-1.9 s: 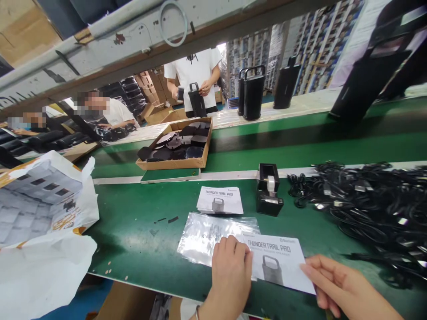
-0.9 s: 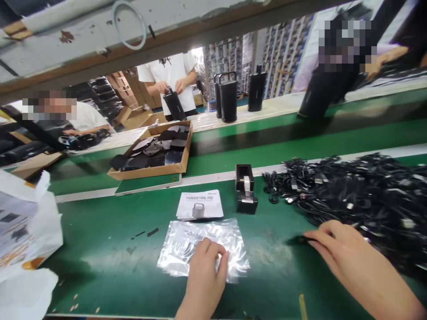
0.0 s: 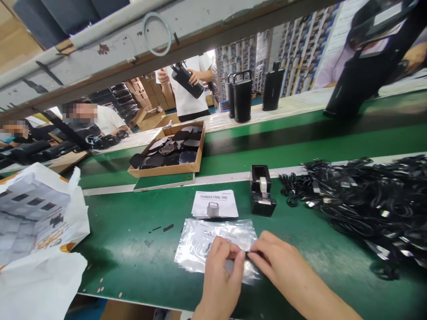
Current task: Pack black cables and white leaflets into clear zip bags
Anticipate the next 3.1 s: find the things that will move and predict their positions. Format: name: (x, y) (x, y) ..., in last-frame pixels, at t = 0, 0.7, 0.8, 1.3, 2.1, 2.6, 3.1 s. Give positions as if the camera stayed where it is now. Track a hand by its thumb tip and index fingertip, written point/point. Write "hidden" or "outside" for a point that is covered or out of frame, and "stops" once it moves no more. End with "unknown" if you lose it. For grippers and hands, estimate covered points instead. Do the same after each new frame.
white leaflet: (208, 244) (203, 264) (219, 265) (219, 250) (222, 245) (226, 242) (223, 245)
clear zip bag: (216, 248) (206, 266) (220, 268) (221, 254) (225, 253) (230, 248) (228, 249)
coiled black cable: (244, 255) (194, 276) (205, 290) (206, 260) (219, 255) (225, 250) (224, 251)
left hand: (238, 251)/(242, 260) (184, 239)/(206, 205) (197, 255)/(219, 213) (208, 227)/(215, 228) (198, 224)/(204, 216) (215, 225)/(216, 230) (214, 223)/(216, 230)
right hand: (254, 250)/(252, 260) (196, 237)/(205, 245) (210, 252)/(217, 260) (239, 234)/(233, 210) (240, 221)/(236, 234) (260, 192)/(265, 201) (257, 228)/(262, 237)

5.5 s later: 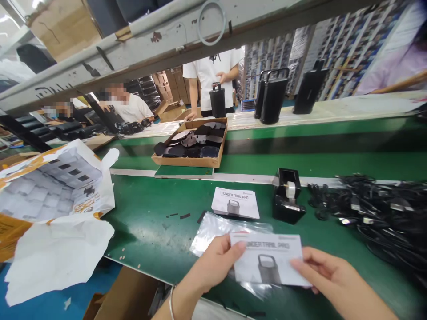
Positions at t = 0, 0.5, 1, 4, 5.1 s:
white leaflet: (268, 259) (291, 262) (310, 265) (236, 237) (239, 241)
clear zip bag: (220, 238) (232, 244) (231, 245) (238, 243) (237, 245)
left hand: (247, 241)/(254, 245) (263, 257)/(257, 260) (250, 250)/(255, 257) (269, 255)/(266, 263) (265, 253)/(268, 263)

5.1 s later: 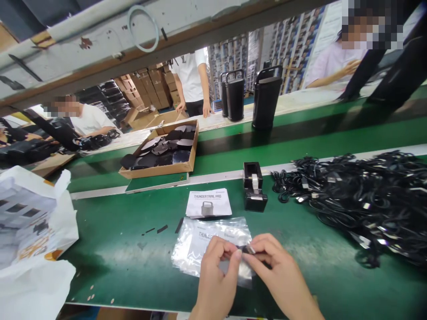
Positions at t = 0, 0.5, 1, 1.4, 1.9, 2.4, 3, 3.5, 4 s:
white leaflet: (208, 245) (201, 247) (211, 252) (210, 252) (211, 251) (214, 260) (219, 253) (220, 251) (219, 249)
clear zip bag: (210, 249) (207, 254) (215, 258) (216, 255) (216, 257) (219, 261) (224, 254) stops
coiled black cable: (248, 252) (211, 254) (214, 259) (218, 255) (218, 254) (222, 266) (227, 257) (227, 253) (229, 249)
left hand: (235, 250)/(239, 259) (189, 234)/(189, 211) (206, 228)/(215, 235) (189, 222)/(205, 225) (169, 221)/(196, 221) (206, 232)/(209, 232) (209, 226)/(210, 234) (208, 225)/(210, 234) (212, 229)/(216, 237)
right hand: (245, 251)/(250, 259) (200, 238)/(208, 240) (237, 234)/(240, 227) (222, 216)/(223, 230) (228, 225)/(217, 233) (227, 228)/(225, 233) (258, 197)/(257, 192) (248, 200)/(250, 207) (229, 236)/(239, 258)

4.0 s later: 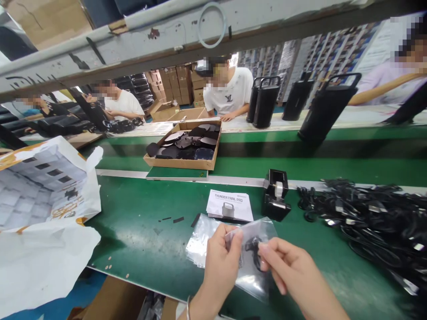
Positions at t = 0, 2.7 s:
left hand: (240, 230)/(241, 238) outside
right hand: (260, 240)/(268, 266) (265, 242)/(257, 234)

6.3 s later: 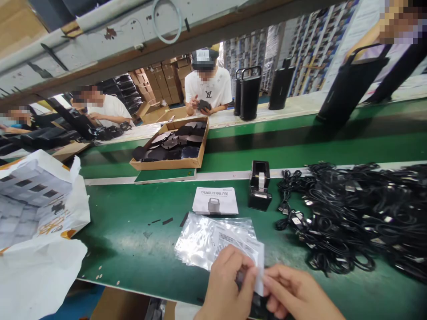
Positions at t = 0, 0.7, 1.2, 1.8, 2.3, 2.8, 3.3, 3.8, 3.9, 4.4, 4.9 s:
white leaflet: (239, 256) (208, 240) (211, 243) (208, 246) (209, 249) (203, 242) (219, 243) (224, 236) stops
clear zip bag: (217, 243) (218, 244) (218, 247) (218, 250) (215, 250) (213, 246) (226, 250) (226, 249) (226, 249) (231, 245) (229, 245)
coiled black cable: hidden (290, 190) (253, 247) (252, 268) (249, 255) (201, 251) (211, 257) (222, 249) (222, 250) (228, 253) (225, 252)
left hand: (249, 269)/(255, 277) (238, 253)/(244, 262) (233, 250)/(239, 254) (227, 242)/(230, 249) (238, 254)/(242, 263) (182, 223)/(189, 199) (209, 222)/(224, 230) (205, 222)/(210, 220) (199, 218)/(205, 214) (215, 220)/(218, 224) (212, 217)/(216, 224)

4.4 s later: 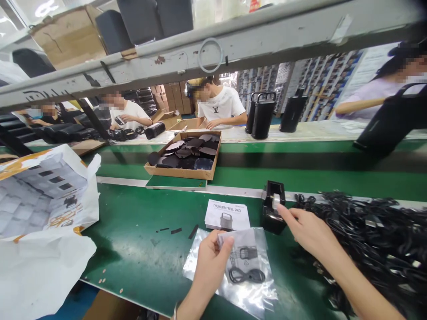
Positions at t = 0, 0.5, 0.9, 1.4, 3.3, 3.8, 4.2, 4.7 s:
clear zip bag: (247, 267) (244, 266) (243, 270) outside hidden hidden hidden hidden
white leaflet: (228, 215) (228, 215) (228, 215) (225, 217) hidden hidden hidden (219, 255)
clear zip bag: (197, 258) (197, 258) (197, 258) (197, 258) (225, 268) (227, 268) stops
left hand: (234, 237)/(235, 242) (230, 234)/(232, 241) (230, 244)/(232, 256) outside/(135, 308) (245, 273)/(251, 283) (245, 280)/(250, 279) (251, 287)/(256, 292) (249, 280)/(255, 289)
right hand: (279, 208)/(284, 222) (273, 233)/(276, 243) (241, 255)/(256, 283) (232, 228)/(229, 219) unknown

